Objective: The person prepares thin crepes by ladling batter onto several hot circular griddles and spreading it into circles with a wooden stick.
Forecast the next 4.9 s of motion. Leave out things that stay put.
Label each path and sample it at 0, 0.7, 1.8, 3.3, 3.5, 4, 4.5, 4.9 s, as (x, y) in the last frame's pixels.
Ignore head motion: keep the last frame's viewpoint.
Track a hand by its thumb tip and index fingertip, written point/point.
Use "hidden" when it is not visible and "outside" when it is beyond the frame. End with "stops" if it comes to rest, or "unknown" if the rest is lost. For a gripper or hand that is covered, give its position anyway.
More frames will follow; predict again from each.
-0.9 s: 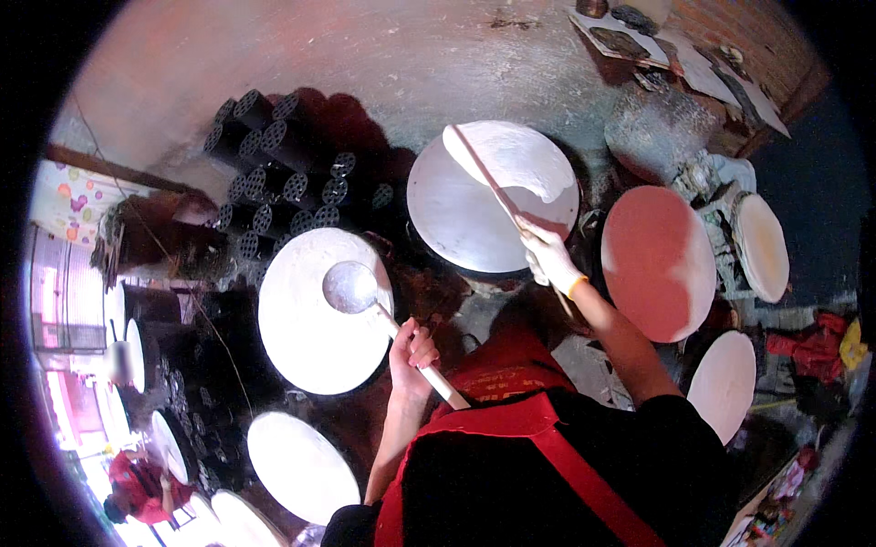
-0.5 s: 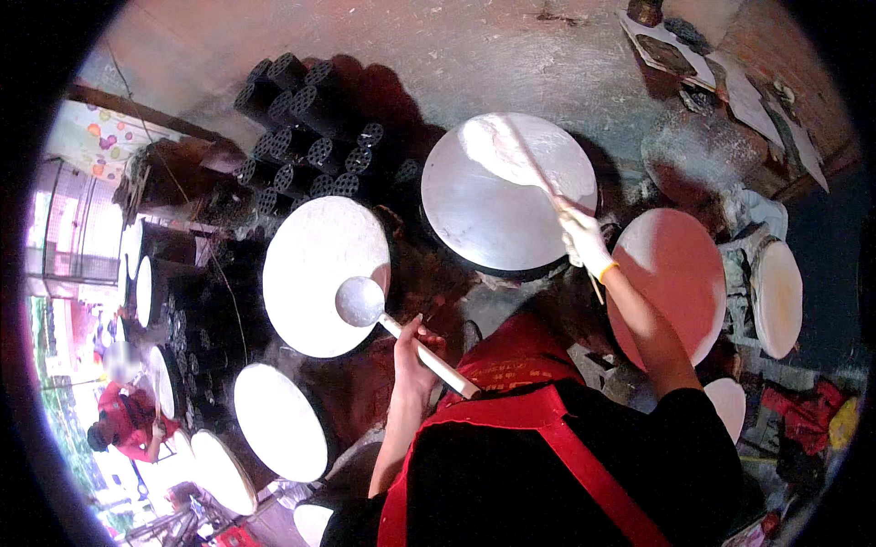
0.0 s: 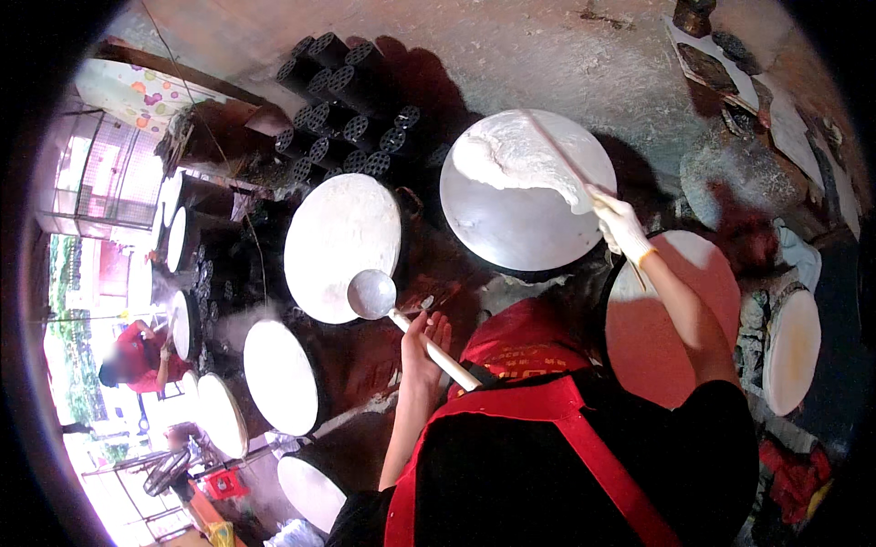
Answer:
metal ladle with wooden handle: (407, 325) (404, 354) (323, 387) (428, 361) (427, 345) (447, 337) (472, 267) (457, 272)
long wooden spreading stick: (589, 191) (547, 254) (456, 236) (548, 242) (603, 259) (548, 252) (575, 284) (576, 288)
left hand: (423, 313)/(430, 320) (426, 350)/(432, 352) (341, 391)/(345, 394) (444, 370)/(469, 372) (445, 362)/(448, 356) (457, 356)/(461, 350) (484, 267)/(478, 275) (467, 271)/(474, 278)
right hand: (595, 211)/(587, 197) (606, 288)/(595, 272) (455, 250)/(444, 253) (554, 251)/(558, 234) (585, 274)/(592, 257) (552, 284)/(555, 270) (570, 323)/(579, 306) (566, 309)/(574, 288)

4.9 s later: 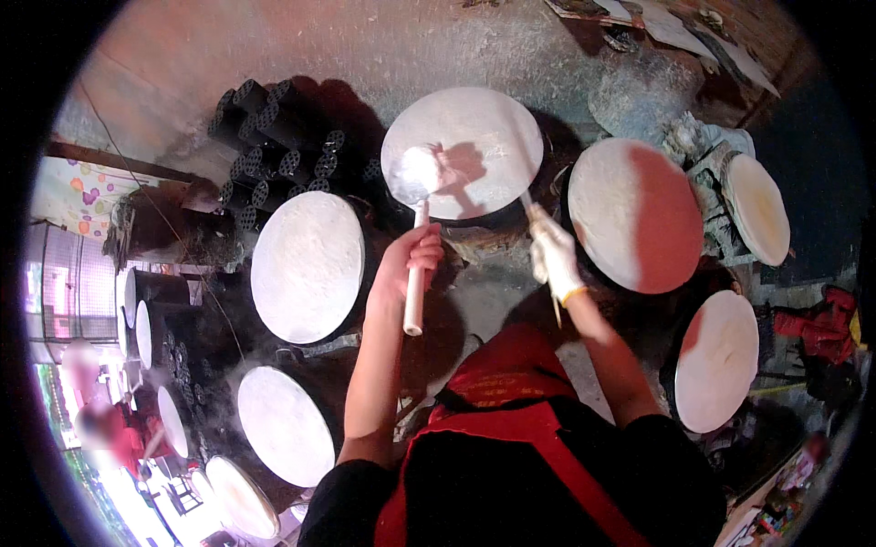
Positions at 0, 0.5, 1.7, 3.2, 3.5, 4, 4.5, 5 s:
metal ladle with wooden handle: (419, 230) (398, 325) (603, 397) (621, 392) (613, 356) (600, 395) (502, 546) outside
long wooden spreading stick: (531, 212) (483, 254) (760, 306) (822, 254) (742, 276) (732, 262) (494, 477) outside
thin round cooked crepe: (717, 360) (717, 360) (717, 360) (822, 287) (765, 266) (758, 255) (758, 255) hidden
left hand: (428, 226)/(436, 228) (406, 330)/(403, 333) (597, 401)/(609, 395) (618, 402)/(624, 395) (611, 374)/(613, 365) (592, 405)/(605, 399) (502, 546)/(510, 542) outside
right hand: (530, 233)/(529, 214) (498, 309)/(508, 285) (755, 342)/(754, 340) (845, 330)/(852, 322) (757, 315)/(762, 306) (732, 315)/(731, 312) (545, 494)/(538, 487) outside

